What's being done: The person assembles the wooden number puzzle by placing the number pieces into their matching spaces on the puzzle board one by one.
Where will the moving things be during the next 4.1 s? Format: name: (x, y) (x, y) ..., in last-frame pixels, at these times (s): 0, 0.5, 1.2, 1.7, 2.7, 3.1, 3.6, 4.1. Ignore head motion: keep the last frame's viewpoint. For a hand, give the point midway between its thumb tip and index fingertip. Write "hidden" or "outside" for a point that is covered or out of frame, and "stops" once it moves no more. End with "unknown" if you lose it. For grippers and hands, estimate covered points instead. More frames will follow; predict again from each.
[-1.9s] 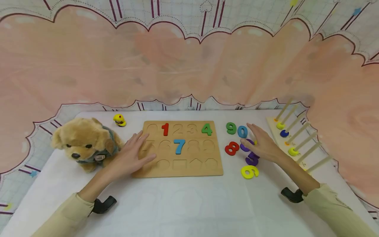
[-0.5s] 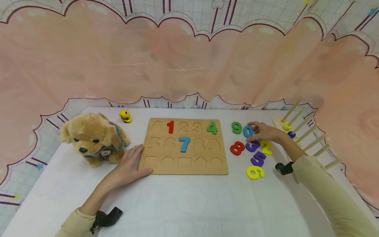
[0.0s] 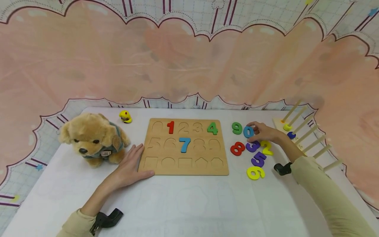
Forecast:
blue number 0 piece: (249, 132) (248, 132) (242, 121) (225, 127) (179, 125) (161, 124) (155, 125) (156, 126)
right hand: (243, 133) (243, 132) (237, 123) (219, 128) (173, 126) (155, 125) (150, 126) (151, 127)

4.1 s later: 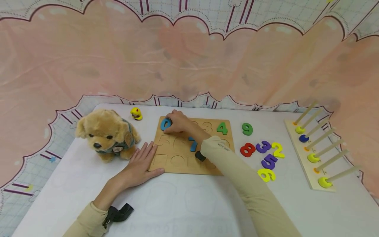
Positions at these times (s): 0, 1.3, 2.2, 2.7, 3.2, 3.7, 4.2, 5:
yellow number 2 piece: (278, 150) (278, 150) (278, 150) (278, 150) (278, 149) (278, 149) (278, 149) (282, 139)
right hand: (161, 125) (191, 115) (261, 155) (268, 154) (271, 146) (272, 148) (272, 148) (276, 141)

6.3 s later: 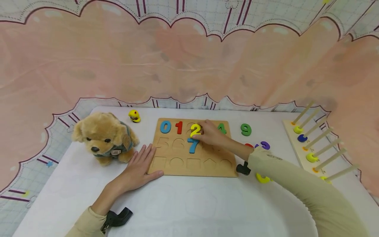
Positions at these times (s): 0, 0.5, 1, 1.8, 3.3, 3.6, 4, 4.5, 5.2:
purple number 3 piece: (263, 145) (263, 145) (263, 145) (263, 145) (262, 147) (262, 147) (263, 146) (262, 140) (236, 130)
right hand: (190, 131) (187, 128) (186, 130) (228, 146) (255, 149) (256, 149) (256, 149) (256, 143) (232, 134)

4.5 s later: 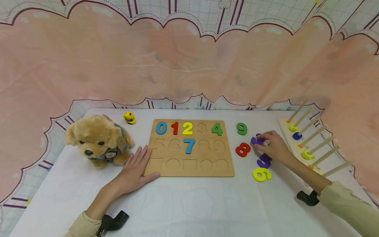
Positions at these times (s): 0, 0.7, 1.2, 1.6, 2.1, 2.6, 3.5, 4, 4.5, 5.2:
purple number 3 piece: (258, 140) (232, 130) (224, 127) (225, 126) (222, 126) (219, 127) (213, 127) (208, 124) (202, 128) (202, 129)
right hand: (252, 143) (227, 134) (219, 130) (218, 130) (216, 131) (212, 132) (209, 133) (202, 128) (195, 129) (199, 122)

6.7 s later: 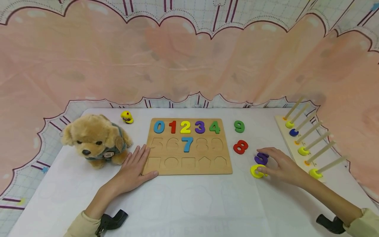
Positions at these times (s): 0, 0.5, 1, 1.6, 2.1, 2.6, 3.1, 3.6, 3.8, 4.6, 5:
green number 9 piece: (239, 126) (239, 126) (239, 126) (239, 127) (239, 126) (218, 144) stops
right hand: (253, 161) (252, 162) (243, 140) (234, 127) (233, 127) (213, 145) (212, 146) (215, 142) (227, 143) (250, 166) (247, 172)

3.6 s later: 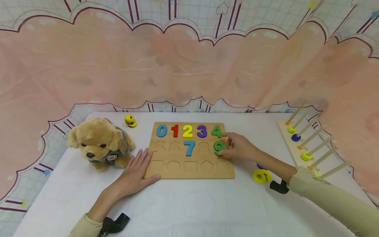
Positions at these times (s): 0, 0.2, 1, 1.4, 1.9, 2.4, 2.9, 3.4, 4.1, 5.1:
yellow number 6 piece: (262, 176) (262, 176) (262, 176) (261, 175) (259, 176) (256, 171) (232, 159) (185, 147) (178, 145) (173, 150)
right hand: (217, 146) (229, 147) (252, 170) (249, 176) (249, 178) (247, 173) (223, 161) (177, 150) (170, 149) (167, 154)

